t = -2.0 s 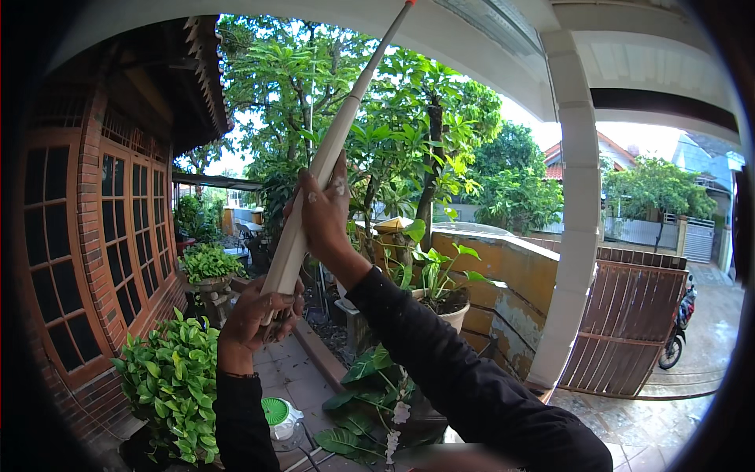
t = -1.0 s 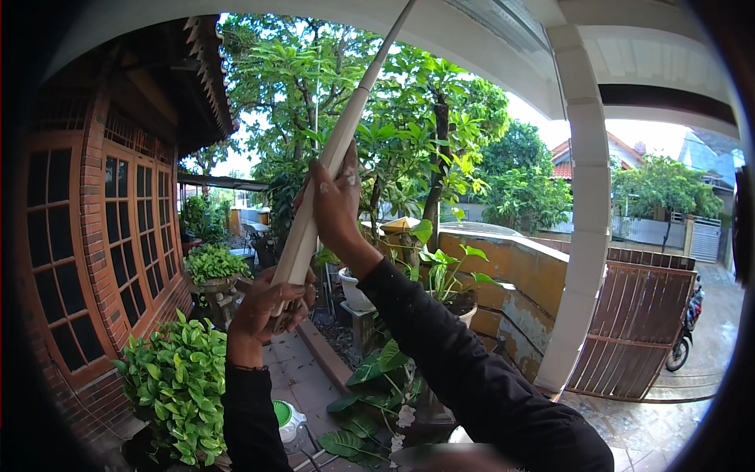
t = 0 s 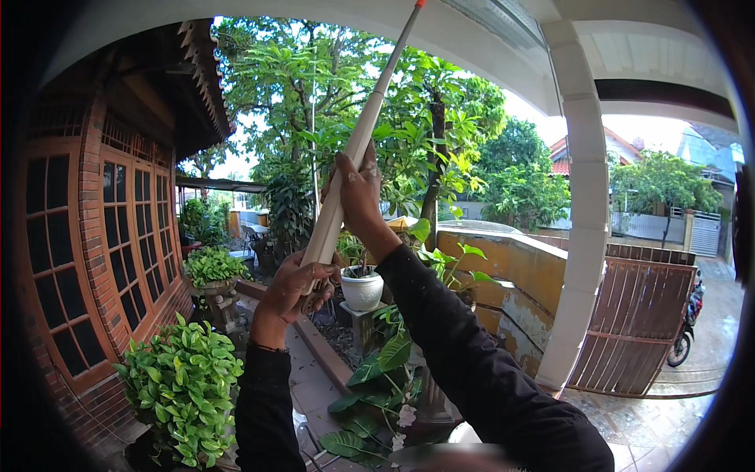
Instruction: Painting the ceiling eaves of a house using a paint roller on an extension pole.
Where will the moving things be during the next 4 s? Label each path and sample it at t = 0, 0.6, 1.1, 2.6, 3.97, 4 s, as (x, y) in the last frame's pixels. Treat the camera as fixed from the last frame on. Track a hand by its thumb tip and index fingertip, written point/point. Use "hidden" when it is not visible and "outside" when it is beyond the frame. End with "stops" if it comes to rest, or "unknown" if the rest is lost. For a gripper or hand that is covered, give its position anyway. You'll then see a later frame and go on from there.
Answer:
paint roller on extension pole: (360, 139) (345, 160) (418, 199) (538, 146) (432, 150) (426, 149)
left hand: (326, 267)/(336, 262) (326, 346)/(329, 327) (417, 126)/(429, 148) (514, 79)/(507, 87) (421, 88)/(411, 90) (418, 88)/(408, 90)
right hand: (338, 156)/(358, 135) (346, 195)/(326, 203) (440, 247)/(419, 290) (603, 256)/(571, 220) (473, 259)/(456, 216) (468, 257)/(451, 216)

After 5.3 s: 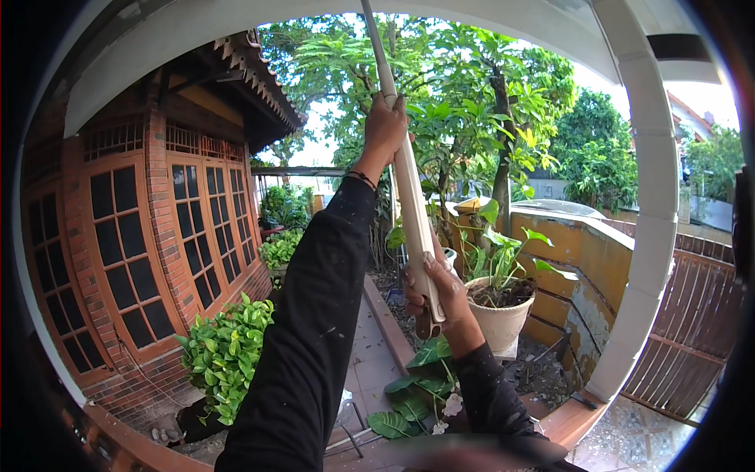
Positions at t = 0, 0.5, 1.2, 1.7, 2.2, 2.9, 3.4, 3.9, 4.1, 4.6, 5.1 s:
paint roller on extension pole: (403, 153) (369, 155) (360, 164) (369, 165) (360, 166) (332, 163) (335, 166) (324, 170) (313, 168) (294, 171) (294, 173)
left hand: (402, 98)/(396, 99) (370, 100)/(368, 102) (364, 112)/(360, 112) (375, 116)/(367, 113) (368, 118)/(363, 114) (339, 110)/(336, 111) (342, 117)/(336, 116) (331, 116)/(329, 118) (321, 115)/(320, 117) (300, 118)/(302, 120) (298, 118)/(299, 123)
right hand: (427, 259)/(426, 228) (380, 267)/(393, 230) (371, 263)/(384, 233) (385, 262)/(390, 235) (373, 276)/(384, 242) (343, 267)/(357, 233) (348, 266)/(356, 236) (335, 274)/(347, 240) (324, 273)/(336, 240) (303, 270)/(314, 239) (303, 269)/(313, 238)

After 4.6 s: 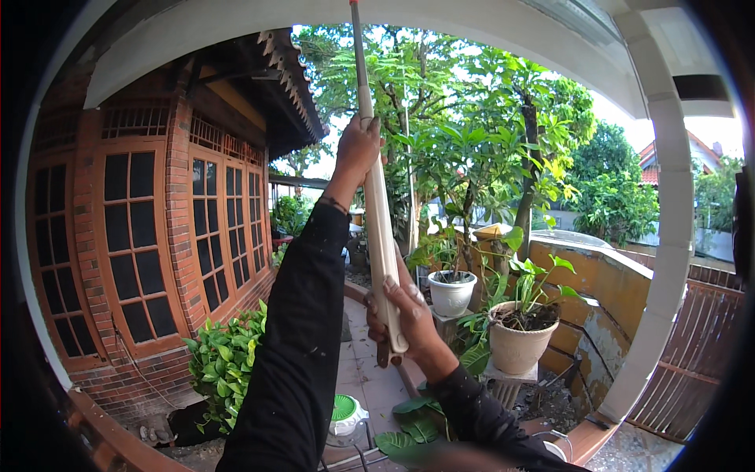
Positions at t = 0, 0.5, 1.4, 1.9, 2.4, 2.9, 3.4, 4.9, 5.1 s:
paint roller on extension pole: (374, 175) (373, 177) (396, 192) (397, 194) (360, 173) (323, 175) (286, 172) (281, 176) (279, 176)
left hand: (378, 121)/(376, 124) (375, 121)/(372, 126) (387, 160)/(400, 153) (393, 186)/(405, 186) (349, 132)/(366, 140) (318, 137)/(334, 147) (284, 148)/(303, 157) (276, 149)/(291, 166) (276, 154)/(290, 170)
right hand: (388, 283)/(390, 250) (388, 282)/(389, 249) (417, 339)/(394, 326) (406, 338)/(408, 320) (378, 269)/(367, 276) (332, 265)/(326, 277) (285, 267)/(281, 286) (277, 271)/(275, 286) (275, 268)/(276, 281)

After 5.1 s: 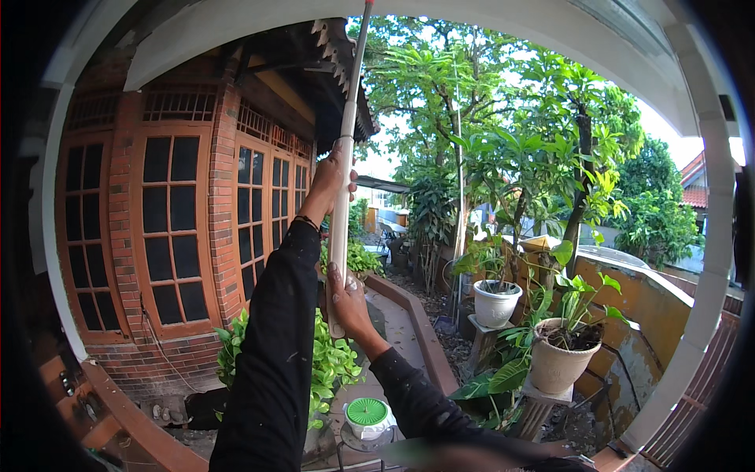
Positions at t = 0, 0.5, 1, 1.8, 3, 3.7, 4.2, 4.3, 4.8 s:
paint roller on extension pole: (343, 168) (356, 165) (360, 172) (373, 167) (480, 168) (446, 164) (412, 168) (414, 165) (394, 162)
left hand: (339, 144)/(354, 162) (349, 142)/(364, 160) (358, 147)/(370, 168) (371, 134)/(380, 154) (475, 131)/(476, 152) (444, 148)/(444, 166) (410, 148)/(415, 164) (411, 145)/(417, 162) (395, 143)/(398, 162)
right hand: (332, 267)/(330, 281) (350, 272)/(344, 287) (353, 271)/(349, 291) (371, 275)/(357, 294) (494, 271)/(475, 297) (448, 274)/(431, 292) (411, 265)/(396, 289) (410, 267)/(395, 290) (391, 267)/(377, 290)

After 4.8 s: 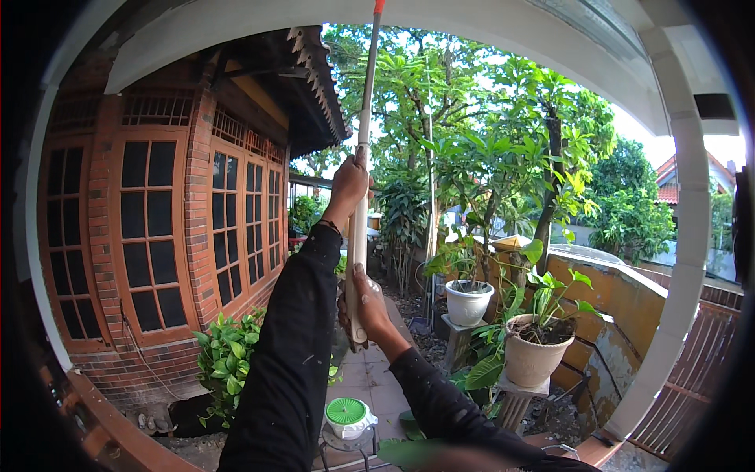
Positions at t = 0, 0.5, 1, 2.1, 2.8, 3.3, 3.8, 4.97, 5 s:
paint roller on extension pole: (361, 168) (356, 166) (350, 167) (414, 168) (416, 165) (406, 162) (387, 163) (388, 199) (389, 204)
left hand: (362, 149)/(366, 167) (355, 149)/(361, 166) (348, 148)/(355, 165) (414, 152)/(415, 167) (417, 146)/(416, 166) (407, 145)/(409, 162) (386, 147)/(392, 166) (381, 180)/(387, 199) (389, 191)/(394, 209)
right hand: (359, 266)/(347, 288) (354, 262)/(341, 285) (348, 265)/(339, 287) (419, 267)/(404, 291) (422, 265)/(406, 293) (409, 262)/(396, 287) (390, 265)/(375, 289) (389, 312)/(376, 336) (395, 326)/(382, 348)

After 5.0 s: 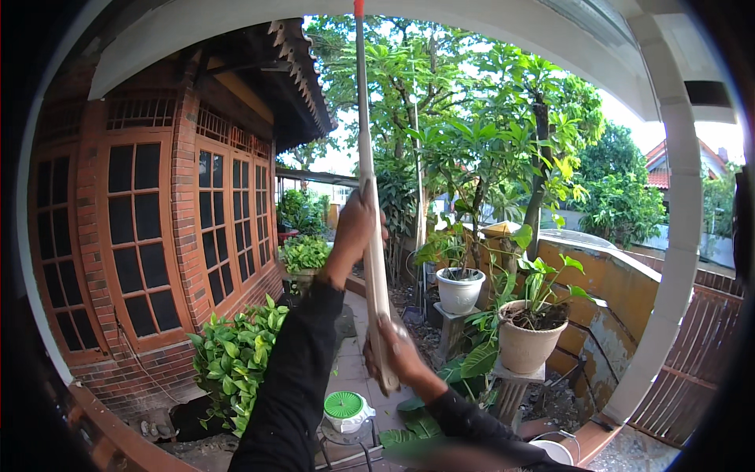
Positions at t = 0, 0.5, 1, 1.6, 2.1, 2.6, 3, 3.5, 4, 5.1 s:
paint roller on extension pole: (369, 195) (369, 180) (336, 239) (284, 235) (275, 229) (263, 237) (232, 234) (227, 234) (195, 237) (281, 227)
left hand: (369, 181)/(376, 199) (369, 197)/(381, 205) (336, 304)/(358, 298) (289, 301)/(303, 310) (272, 290)/(290, 303) (262, 299)/(280, 314) (228, 288)/(246, 305) (220, 289)/(237, 305) (182, 288)/(202, 308) (283, 285)/(298, 306)
right hand: (382, 319)/(370, 342) (388, 285)/(377, 313) (355, 377)/(353, 394) (306, 377)/(304, 389) (292, 375)/(287, 389) (283, 382)/(279, 382) (244, 376)/(247, 371) (235, 368)/(238, 369) (195, 364)/(200, 366) (303, 372)/(297, 397)

